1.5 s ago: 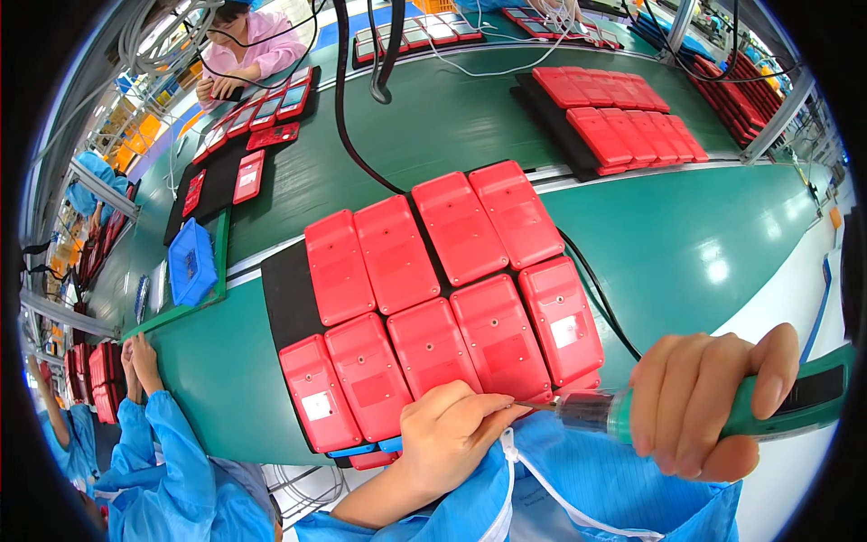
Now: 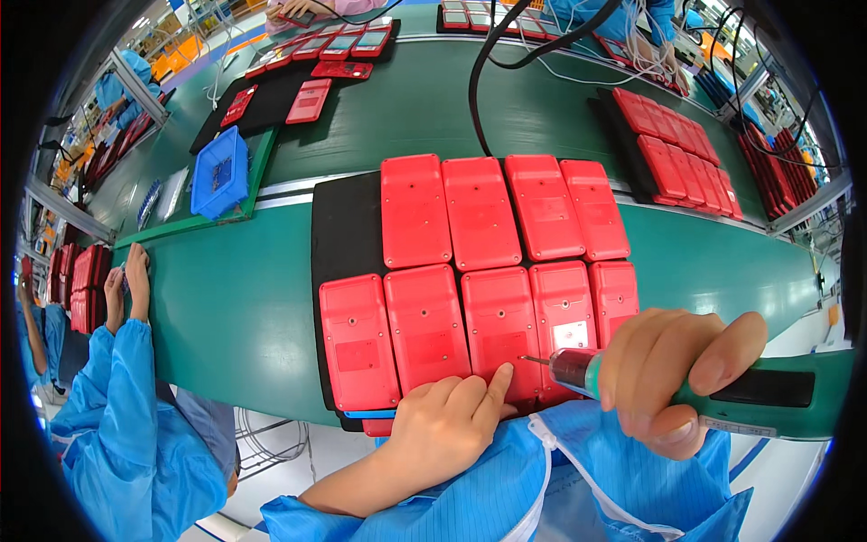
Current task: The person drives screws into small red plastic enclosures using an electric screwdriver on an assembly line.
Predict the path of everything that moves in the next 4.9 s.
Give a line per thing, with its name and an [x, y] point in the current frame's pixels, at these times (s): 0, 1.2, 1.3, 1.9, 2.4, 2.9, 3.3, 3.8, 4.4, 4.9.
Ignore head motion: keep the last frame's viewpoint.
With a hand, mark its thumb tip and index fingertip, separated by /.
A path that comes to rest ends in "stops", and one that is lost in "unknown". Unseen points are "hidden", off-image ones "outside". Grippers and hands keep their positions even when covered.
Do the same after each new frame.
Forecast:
green electric screwdriver: [711, 390] [689, 423] [690, 414] [740, 385] [764, 411] [779, 406] [777, 408] [662, 504] [585, 534] outside
left hand: [501, 410]/[505, 370] [506, 409]/[503, 375] [469, 411]/[468, 401] [243, 387]/[264, 384] [264, 370]/[305, 368] [257, 355]/[275, 347] [279, 376]/[295, 347] [421, 399]/[389, 408] [421, 408]/[396, 412] [421, 414]/[400, 408]
right hand: [661, 446]/[708, 363] [560, 430]/[614, 407] [560, 414]/[601, 410] [790, 397]/[795, 357] [731, 429]/[771, 369] [727, 422]/[769, 379] [707, 424]/[759, 389] outside/[700, 459] outside/[586, 519] outside

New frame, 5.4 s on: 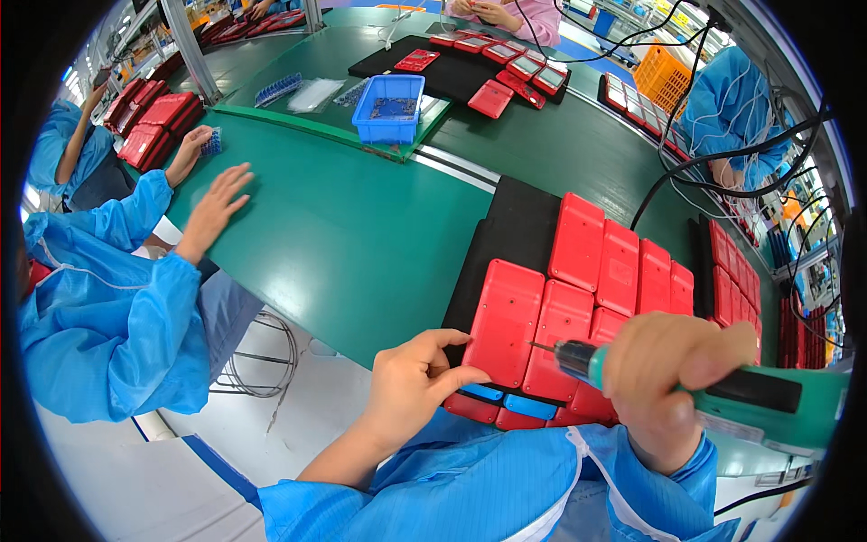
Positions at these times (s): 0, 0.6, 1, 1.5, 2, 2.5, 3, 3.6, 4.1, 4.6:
green electric screwdriver: [711, 393] [674, 349] [658, 346] [645, 334] [641, 323] [674, 336] [762, 346] [753, 354] [725, 357] [728, 357]
left hand: [483, 373]/[459, 343] [469, 355]/[451, 334] [465, 358]/[456, 340] unknown
right hand: [676, 427]/[701, 360] [607, 374]/[654, 316] [613, 370]/[646, 311] [561, 367]/[615, 308] [559, 338]/[607, 295] [553, 337]/[596, 308] [779, 328]/[781, 300] [786, 317]/[784, 312] [760, 315]/[761, 312] [762, 325]/[758, 308]

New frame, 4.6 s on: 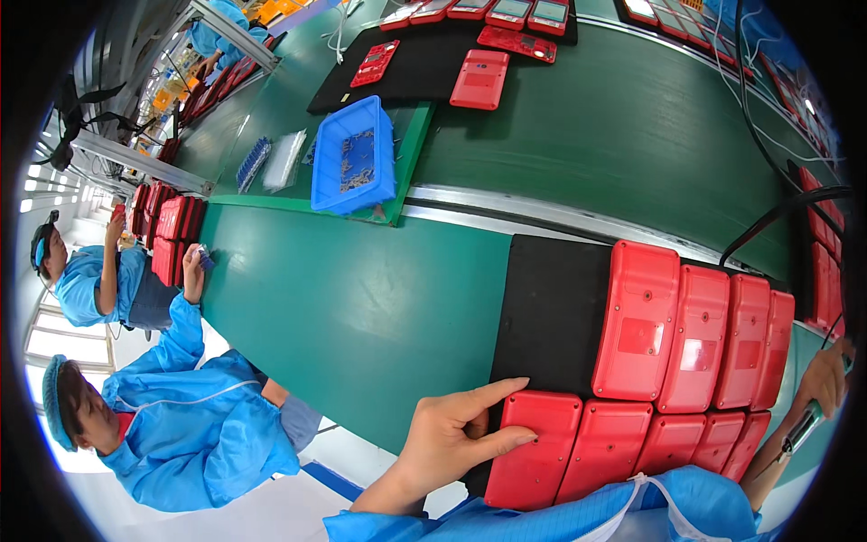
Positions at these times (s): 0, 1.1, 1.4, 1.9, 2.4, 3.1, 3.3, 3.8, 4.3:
green electric screwdriver: [813, 413] [790, 404] [782, 408] [775, 397] [772, 399] [771, 426] [774, 422] [793, 369] [793, 371]
black foam tray of red enclosures: [650, 404] [674, 400] [682, 401] [672, 405] [665, 402] [665, 387] [674, 393] [681, 394] [693, 394]
left hand: [525, 439]/[518, 381] [495, 423]/[474, 376] [487, 418]/[466, 370] [470, 403]/[456, 364] [466, 396]/[450, 354] [438, 403]/[448, 376] [463, 415]/[466, 380] [479, 421]/[479, 374] [489, 454]/[478, 425]

